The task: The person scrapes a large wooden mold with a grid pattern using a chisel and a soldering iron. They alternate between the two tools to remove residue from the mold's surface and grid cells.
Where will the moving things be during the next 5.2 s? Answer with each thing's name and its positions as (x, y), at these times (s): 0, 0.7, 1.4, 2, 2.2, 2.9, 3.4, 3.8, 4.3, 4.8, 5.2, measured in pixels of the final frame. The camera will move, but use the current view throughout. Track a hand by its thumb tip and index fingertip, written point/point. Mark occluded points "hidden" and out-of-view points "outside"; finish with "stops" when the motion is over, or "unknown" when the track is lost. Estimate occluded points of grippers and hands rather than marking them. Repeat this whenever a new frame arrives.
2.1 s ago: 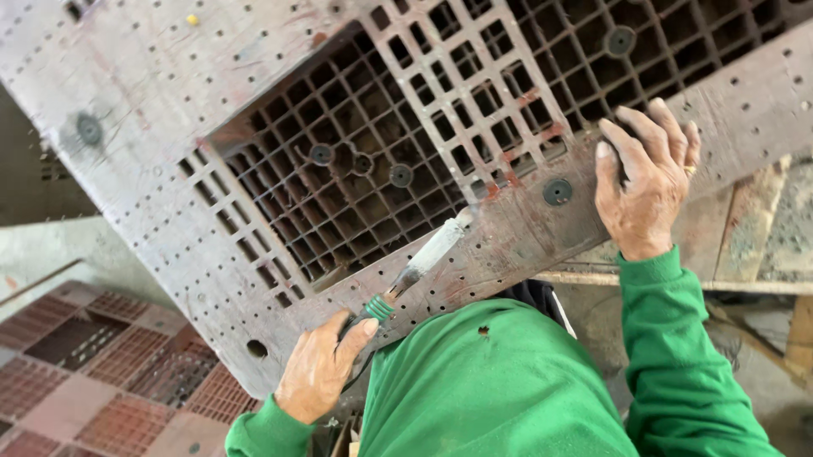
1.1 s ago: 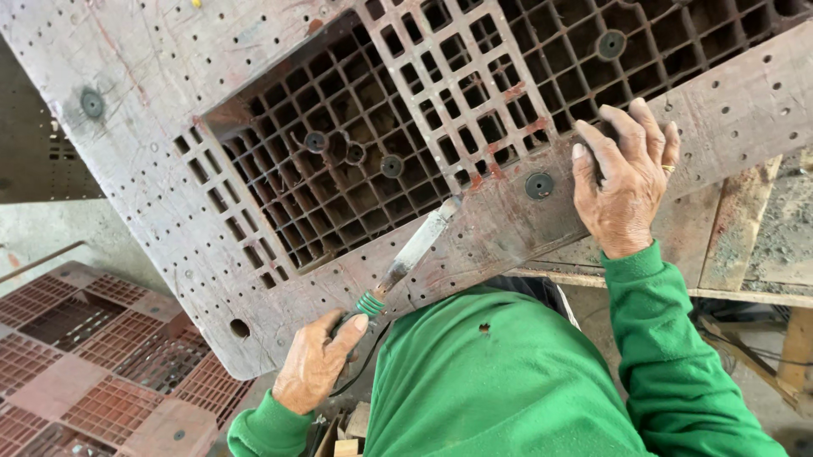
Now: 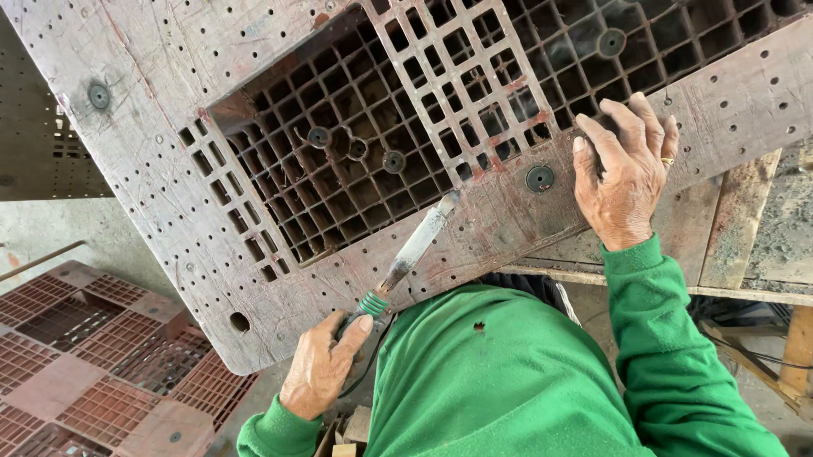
soldering iron with green collar: (394, 277) (398, 256) (403, 261) (416, 253) (408, 262) (405, 281) (379, 294) (401, 293) stops
left hand: (365, 320)/(355, 335) (364, 291)/(352, 306) (368, 289)/(354, 299) (383, 286)/(368, 295) (380, 299)/(364, 298) (381, 330)/(368, 336) (364, 345)/(373, 358) (384, 345)/(381, 363) (384, 338)/(377, 359) (377, 334)/(371, 358) (378, 331)/(371, 357)
right hand: (582, 145)/(581, 127) (593, 137)/(590, 123) (623, 154)/(623, 140) (629, 132)/(626, 122) (620, 134)/(618, 126) (585, 145)/(591, 124) (575, 149)/(582, 123) (575, 147)/(582, 121) (574, 148)/(581, 122) (577, 147)/(585, 122) (580, 148)/(588, 123)

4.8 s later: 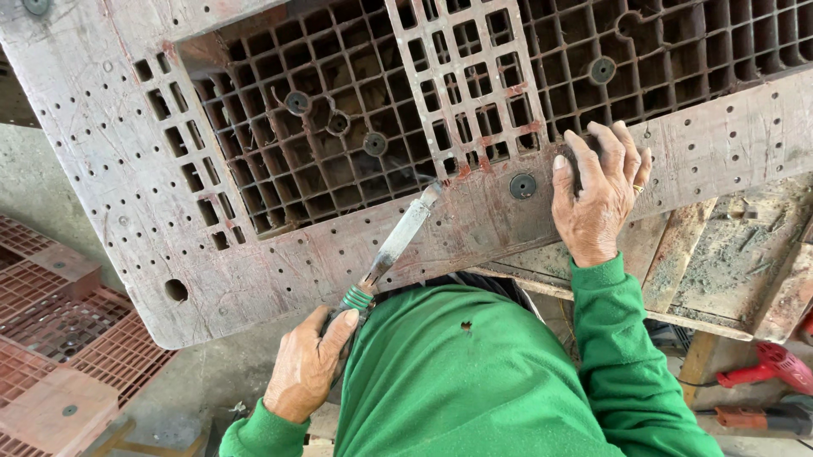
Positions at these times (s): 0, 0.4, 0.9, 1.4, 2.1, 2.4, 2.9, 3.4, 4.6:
soldering iron with green collar: (376, 272) (378, 272) (373, 263) (376, 264) (486, 309) (581, 303) (504, 289) (518, 257) (505, 255)
left hand: (351, 314)/(339, 339) (354, 312)/(339, 339) (342, 304)/(330, 321) (353, 309)/(348, 321) (371, 326)/(391, 297) outside/(308, 431) (367, 210)/(354, 207) (358, 196)/(349, 206) (272, 218)/(268, 218)
right hand: (559, 159)/(569, 137) (562, 160)/(571, 139) (559, 153)/(564, 135) (574, 180)/(582, 165) (422, 327)/(423, 300) (521, 329)/(527, 327) (499, 342)/(526, 304) (540, 321)/(547, 256) (542, 316)/(532, 245)

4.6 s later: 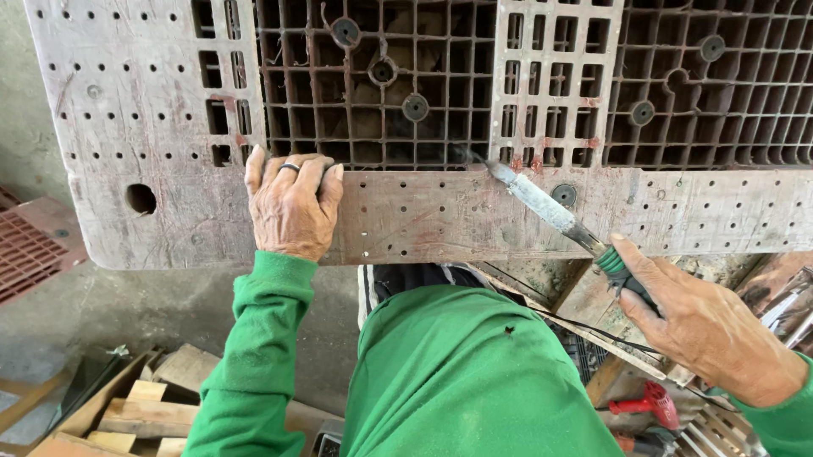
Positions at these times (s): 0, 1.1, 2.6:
soldering iron with green collar: (587, 240) (589, 238) (569, 224)
right hand: (623, 303)/(621, 233) (631, 299)/(619, 224) (603, 280)/(595, 210)

